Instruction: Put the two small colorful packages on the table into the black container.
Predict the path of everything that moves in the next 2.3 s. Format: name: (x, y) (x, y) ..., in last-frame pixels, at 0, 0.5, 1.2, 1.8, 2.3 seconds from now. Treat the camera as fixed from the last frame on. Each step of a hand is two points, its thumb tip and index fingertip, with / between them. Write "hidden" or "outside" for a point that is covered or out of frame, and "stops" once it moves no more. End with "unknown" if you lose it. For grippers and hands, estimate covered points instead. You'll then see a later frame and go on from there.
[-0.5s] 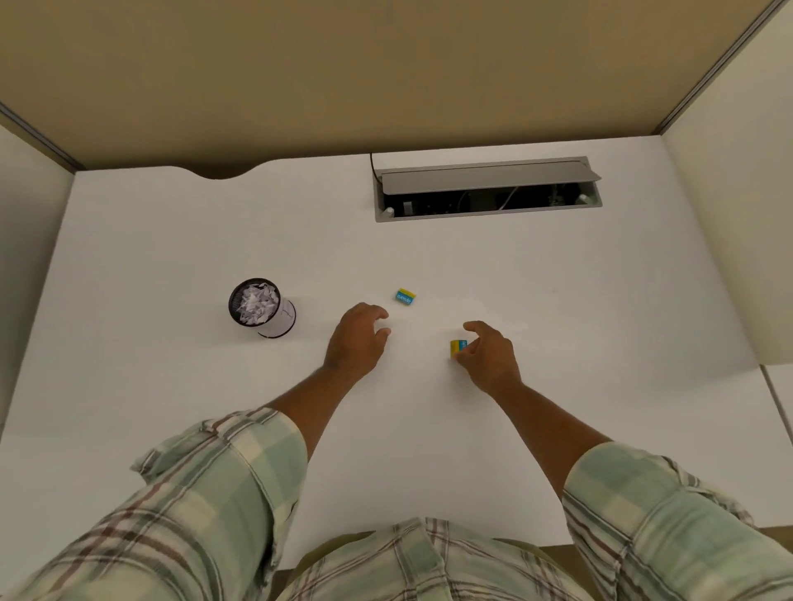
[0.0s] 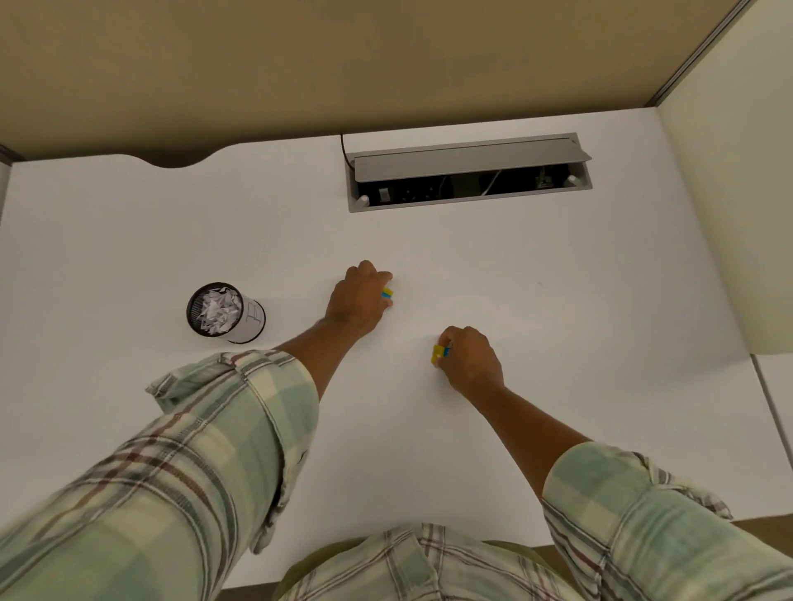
small yellow and blue package: (387, 295) (374, 333) (263, 322) (184, 302) (181, 310)
small yellow and blue package: (441, 353) (437, 357) (351, 300) (208, 306) (218, 308)
left hand: (385, 301)/(383, 282) (378, 345)/(372, 339) (258, 326)/(259, 314) (181, 308)/(180, 306) (163, 308)/(175, 310)
right hand: (441, 359)/(442, 351) (442, 365)/(441, 362) (341, 310)/(355, 306) (218, 309)/(214, 301) (228, 293)/(219, 297)

